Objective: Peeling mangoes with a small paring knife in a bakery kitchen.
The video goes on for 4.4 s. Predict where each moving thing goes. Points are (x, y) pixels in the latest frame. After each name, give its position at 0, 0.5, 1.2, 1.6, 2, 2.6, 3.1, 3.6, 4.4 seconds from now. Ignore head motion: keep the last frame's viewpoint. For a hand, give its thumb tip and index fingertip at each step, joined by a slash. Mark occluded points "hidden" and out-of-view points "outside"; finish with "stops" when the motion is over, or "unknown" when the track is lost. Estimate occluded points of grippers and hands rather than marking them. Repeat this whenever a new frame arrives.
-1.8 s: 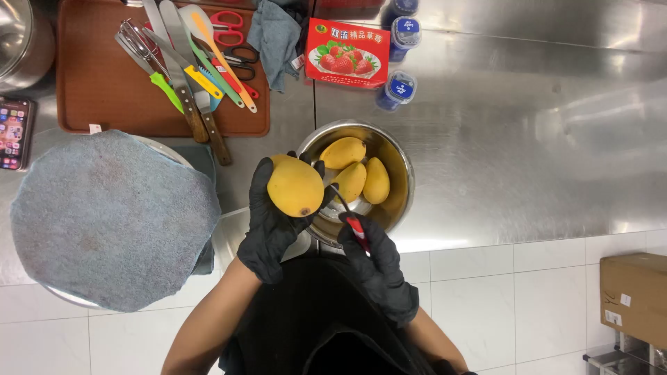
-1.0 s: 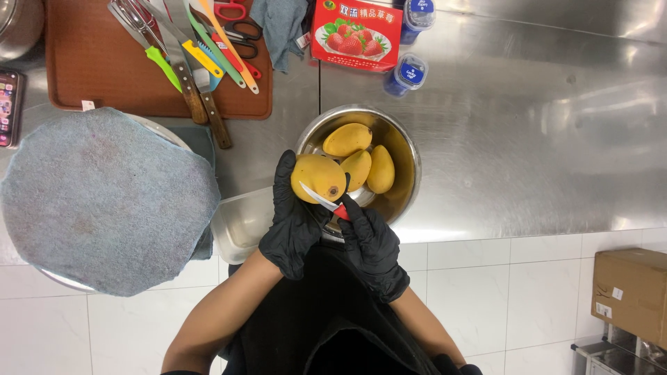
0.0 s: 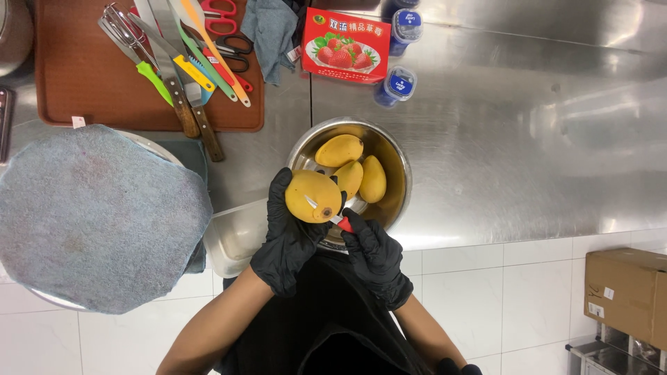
yellow mango: (313, 197) (303, 203) (311, 216) (306, 223) (311, 228) (310, 239) (307, 252) (303, 257) (308, 250)
red-handled paring knife: (340, 222) (344, 228) (338, 239) (345, 245) (342, 241) (343, 243) (346, 239) (348, 233) (341, 211)
left hand: (283, 172)/(319, 175) (279, 176)/(308, 178) (291, 176)/(324, 180) (290, 179)/(321, 182) (292, 185)/(322, 181) (304, 189)/(329, 182) (275, 183)/(295, 179) (280, 186)/(299, 181) (329, 205)/(349, 193)
right hand: (346, 231)/(349, 210) (350, 236)/(353, 213) (352, 250)/(350, 223) (358, 257)/(355, 231) (355, 252)/(356, 227) (355, 254)/(358, 230) (358, 250)/(356, 229) (360, 244)/(358, 225) (355, 226)/(348, 213)

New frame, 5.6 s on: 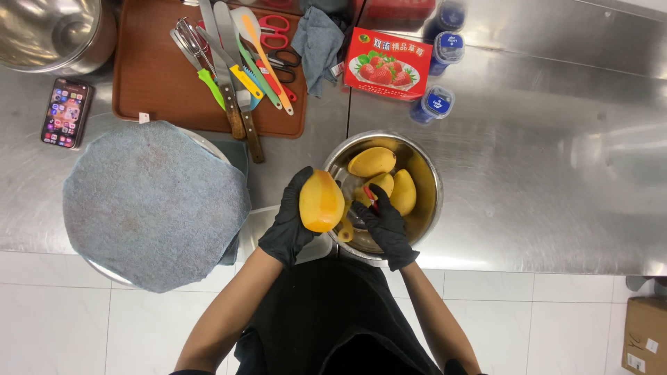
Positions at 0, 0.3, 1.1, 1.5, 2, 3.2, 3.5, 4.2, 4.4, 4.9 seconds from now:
yellow mango: (321, 201) (313, 192) (320, 204) (324, 215) (323, 225) (329, 230) (329, 230) (331, 233) (328, 234) (326, 220)
red-handled paring knife: (370, 196) (342, 228) (343, 230) (349, 238) (354, 247) (358, 229) (364, 220) (363, 207) (365, 202) (362, 194)
left hand: (308, 170)/(326, 175) (292, 167)/(320, 167) (302, 176)/(332, 180) (314, 185)/(339, 188) (311, 191)/(338, 191) (322, 198)/(342, 192) (321, 197)/(342, 190) (327, 201)/(344, 196) (324, 201)/(342, 196) (319, 190)/(335, 192)
right hand: (357, 209)/(369, 189) (353, 237)/(351, 216) (356, 242)/(351, 215) (360, 250)/(359, 222) (365, 258)/(362, 228) (370, 242)/(367, 215) (374, 232)/(371, 208) (371, 220)/(365, 202) (374, 216)/(370, 201) (358, 212)/(360, 197)

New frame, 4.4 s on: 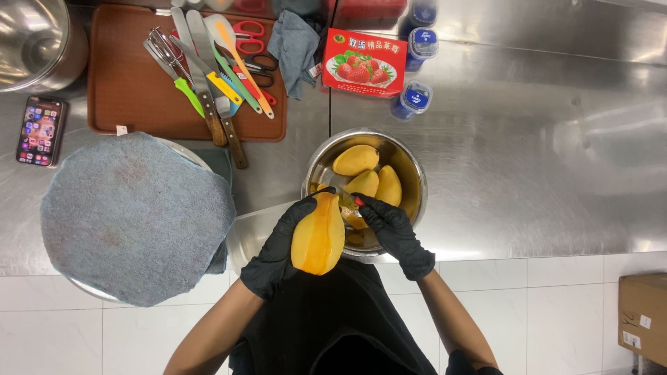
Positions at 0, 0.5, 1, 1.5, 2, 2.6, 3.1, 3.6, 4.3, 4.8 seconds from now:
yellow mango: (318, 235) (316, 221) (316, 198) (324, 208) (319, 214) (318, 222) (318, 227) (320, 232) (328, 240) (313, 233)
red-handled paring knife: (354, 200) (351, 192) (344, 232) (348, 234) (346, 235) (347, 239) (352, 238) (354, 231) (357, 214) (372, 192)
left hand: (311, 203)/(330, 196) (306, 191)/(324, 192) (295, 173)/(330, 177) (309, 182)/(338, 183) (306, 186)/(333, 188) (307, 191)/(334, 189) (307, 195)/(334, 188) (310, 200)/(333, 185) (319, 209)/(341, 194) (312, 198)/(333, 190)
right hand: (364, 214)/(359, 198) (348, 211)/(349, 195) (355, 242)/(354, 217) (359, 244)/(357, 217) (358, 243)/(355, 218) (365, 252)/(358, 224) (365, 246)/(360, 220) (365, 240)/(360, 215) (366, 226)/(362, 200) (378, 209)/(377, 190)

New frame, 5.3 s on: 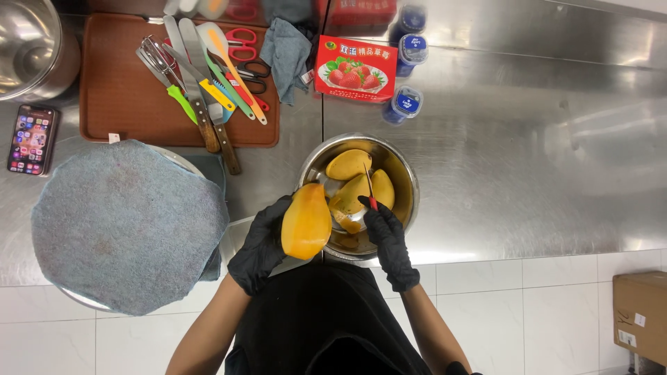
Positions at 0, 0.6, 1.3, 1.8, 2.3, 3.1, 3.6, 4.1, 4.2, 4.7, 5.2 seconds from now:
yellow mango: (306, 222) (310, 209) (312, 212) (317, 220) (324, 236) (321, 256) (317, 267) (330, 245) (324, 242) (313, 210) (316, 208)
red-handled paring knife: (372, 198) (342, 246) (346, 246) (348, 249) (350, 249) (358, 243) (363, 234) (358, 210) (363, 198) (342, 251) (338, 244)
left hand: (285, 199)/(303, 193) (295, 186)/(308, 172) (295, 186)/(310, 173) (304, 192)/(326, 180) (316, 208)/(336, 189) (312, 229)/(330, 205) (317, 250)/(333, 221) (335, 224)/(346, 198) (318, 215)/(334, 203) (302, 187)/(310, 176) (302, 189)/(307, 168)
right hand: (371, 214)/(362, 201) (357, 259)/(354, 232) (359, 256)/(357, 231) (361, 260)/(360, 234) (362, 257)/(361, 233) (370, 250)/(367, 228) (375, 248)/(371, 227) (348, 243)/(352, 206) (351, 225)/(352, 203) (353, 262)/(352, 235) (351, 251)/(348, 230)

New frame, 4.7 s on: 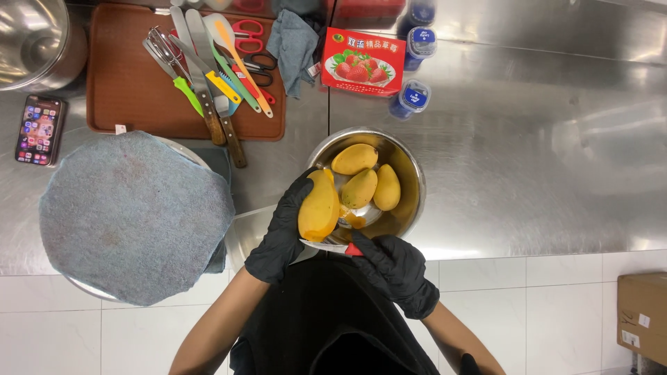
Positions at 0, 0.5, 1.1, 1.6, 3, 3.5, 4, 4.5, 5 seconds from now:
yellow mango: (319, 207) (322, 205) (324, 217) (323, 225) (331, 252) (328, 258) (313, 256) (323, 229) (309, 199)
red-handled paring knife: (347, 249) (343, 241) (348, 247) (355, 244) (365, 227) (367, 224) (364, 222) (358, 193) (338, 244)
left hand: (308, 184)/(316, 173) (308, 186)/(314, 166) (313, 199)/(324, 174) (315, 208)/(326, 180) (331, 246)/(346, 208) (330, 252)/(346, 212) (307, 236)/(337, 214) (317, 208)/(329, 195) (293, 177)/(309, 163)
right hand: (358, 260)/(358, 233) (356, 249)/(354, 228) (361, 258)/(362, 232) (368, 251)/(368, 227) (375, 242)/(375, 218) (382, 236)/(375, 218) (381, 235)/(373, 222) (356, 222)/(357, 198) (357, 258)/(352, 233)

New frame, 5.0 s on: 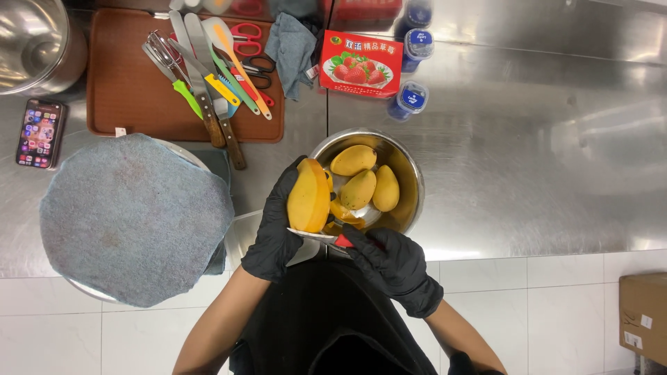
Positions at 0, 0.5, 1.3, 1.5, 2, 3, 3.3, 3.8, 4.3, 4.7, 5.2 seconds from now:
yellow mango: (308, 197) (314, 203) (318, 213) (319, 218) (328, 226) (326, 242) (327, 247) (327, 256) (319, 250) (323, 232) (237, 239)
red-handled paring knife: (337, 241) (334, 239) (343, 238) (345, 236) (348, 226) (361, 222) (361, 220) (363, 222) (362, 221) (360, 190) (310, 239)
left hand: (292, 175)/(308, 161) (300, 182)/(305, 164) (308, 194)/(314, 170) (310, 198)/(319, 175) (319, 203)/(328, 181) (327, 232)/(331, 198) (328, 240)/(332, 206) (331, 247)/(345, 215) (318, 232)/(337, 214) (321, 213)/(327, 200) (223, 224)/(262, 207)
right hand: (356, 255)/(351, 230) (356, 253)/(349, 226) (360, 249)/(357, 224) (364, 249)/(360, 222) (364, 237)/(363, 212) (374, 234)/(369, 212) (376, 234)/(370, 212) (380, 232)/(371, 217) (379, 230)/(370, 221) (348, 215)/(348, 201) (317, 258)/(309, 248)

